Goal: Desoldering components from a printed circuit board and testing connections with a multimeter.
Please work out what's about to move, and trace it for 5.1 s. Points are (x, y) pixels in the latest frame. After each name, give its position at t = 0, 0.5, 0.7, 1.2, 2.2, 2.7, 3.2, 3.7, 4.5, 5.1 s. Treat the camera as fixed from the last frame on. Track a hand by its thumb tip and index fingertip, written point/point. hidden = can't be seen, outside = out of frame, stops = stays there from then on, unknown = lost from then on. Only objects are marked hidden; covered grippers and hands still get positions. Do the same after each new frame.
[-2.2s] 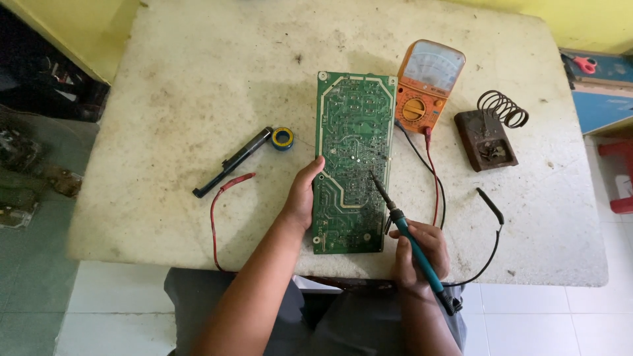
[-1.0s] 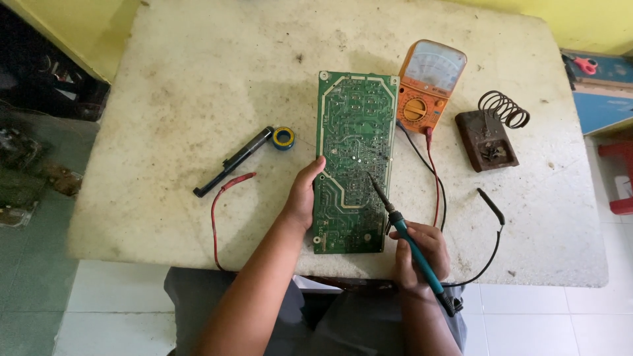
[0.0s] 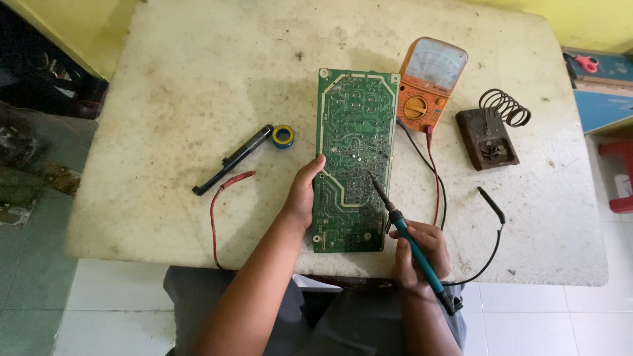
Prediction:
teal soldering iron: (409, 242) (408, 238) (408, 238) (409, 238) (407, 235) (404, 235) (402, 234) (403, 234) (402, 234) (461, 248)
right hand: (406, 238)/(409, 233) (403, 235)/(407, 229) (402, 235)/(407, 230) (399, 234)/(407, 227) (395, 233)/(408, 227) (393, 233)/(406, 228) (388, 232)/(401, 225) (390, 232)/(402, 225) (388, 232)/(399, 225) (461, 252)/(470, 248)

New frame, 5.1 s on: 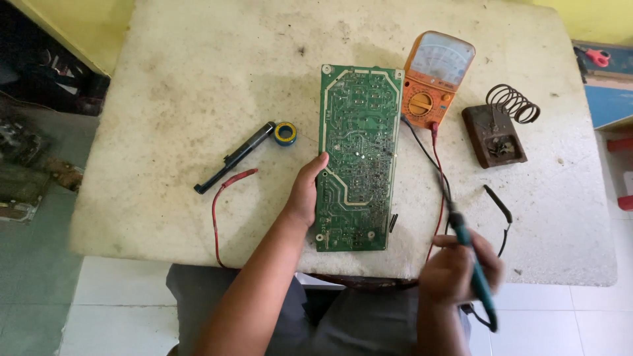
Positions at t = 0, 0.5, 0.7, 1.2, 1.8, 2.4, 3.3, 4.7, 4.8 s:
green printed circuit board: (358, 158) (358, 160) (358, 161) (359, 184) (368, 252) (377, 220) (361, 207) (371, 204) (371, 204)
teal soldering iron: (467, 247) (594, 188) (578, 160) (565, 148) (531, 117) stops
black multimeter probe: (498, 203) (498, 203) (498, 203) (498, 203) (498, 203) (498, 203) (498, 203) (483, 179) (482, 180)
left hand: (326, 153)/(338, 151) (326, 152)/(329, 149) (326, 152)/(333, 149) (320, 174)/(321, 174) (328, 247)/(332, 239) (350, 240)/(347, 234) (341, 233)/(345, 224) (235, 181)/(236, 174) (240, 189)/(239, 183)
right hand: (466, 251)/(475, 247) (587, 182)/(598, 182) (567, 148)/(580, 152) (549, 136)/(556, 138) (540, 100)/(535, 112) (495, 140)/(512, 128) (480, 197)/(478, 182) (466, 174)/(471, 171) (468, 178)/(472, 174)

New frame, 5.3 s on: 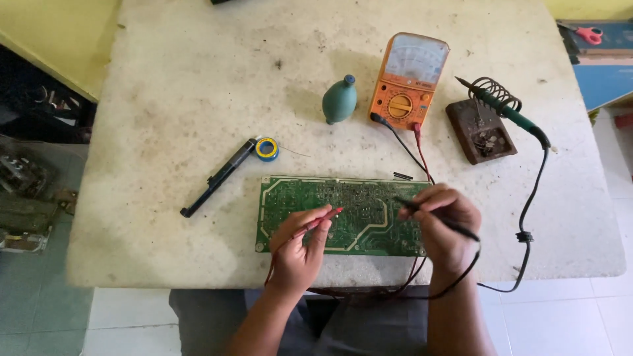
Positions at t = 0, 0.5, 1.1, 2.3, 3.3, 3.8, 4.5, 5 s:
red multimeter probe: (318, 222) (317, 216) (308, 194) (311, 196) (313, 196) (312, 196) (307, 198) (307, 196)
black multimeter probe: (436, 217) (395, 237) (398, 235) (394, 231) stops
left hand: (325, 224)/(326, 211) (323, 217)/(325, 207) (312, 193)/(316, 189) (318, 195)/(320, 187) (319, 194)/(323, 186) (319, 195)/(322, 188) (314, 196)/(317, 193) (313, 194)/(318, 192)
right hand: (416, 213)/(426, 215) (370, 229)/(381, 232) stops

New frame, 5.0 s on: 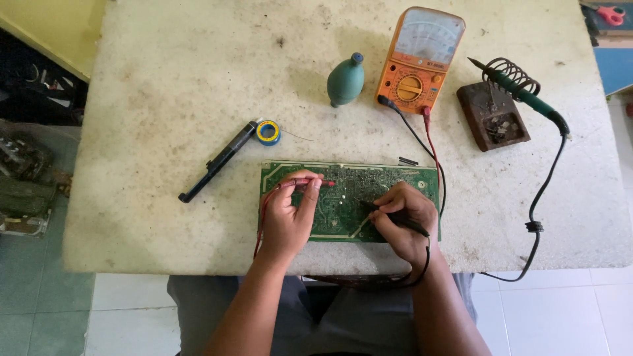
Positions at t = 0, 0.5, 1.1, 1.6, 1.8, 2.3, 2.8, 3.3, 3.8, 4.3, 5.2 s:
black multimeter probe: (397, 218) (399, 204) stops
right hand: (375, 211)/(383, 215) (387, 202)/(393, 202) stops

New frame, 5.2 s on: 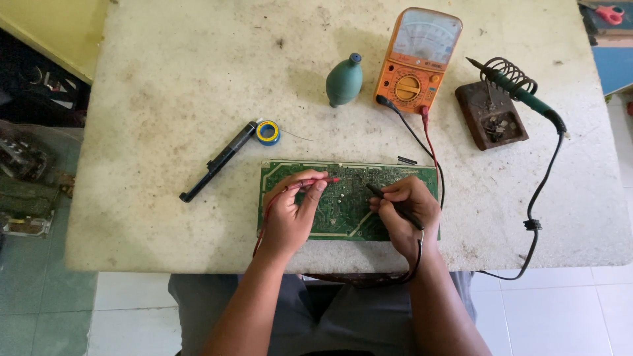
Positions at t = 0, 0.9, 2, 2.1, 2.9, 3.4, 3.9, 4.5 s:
red multimeter probe: (315, 182) (313, 181) (325, 168) (324, 170) stops
left hand: (321, 180)/(323, 174) (320, 180)/(322, 175) (335, 167)/(337, 162) (333, 167)/(335, 163) (333, 170)/(334, 166) (332, 170)/(335, 166) (321, 168)/(324, 165) (327, 169)/(330, 164)

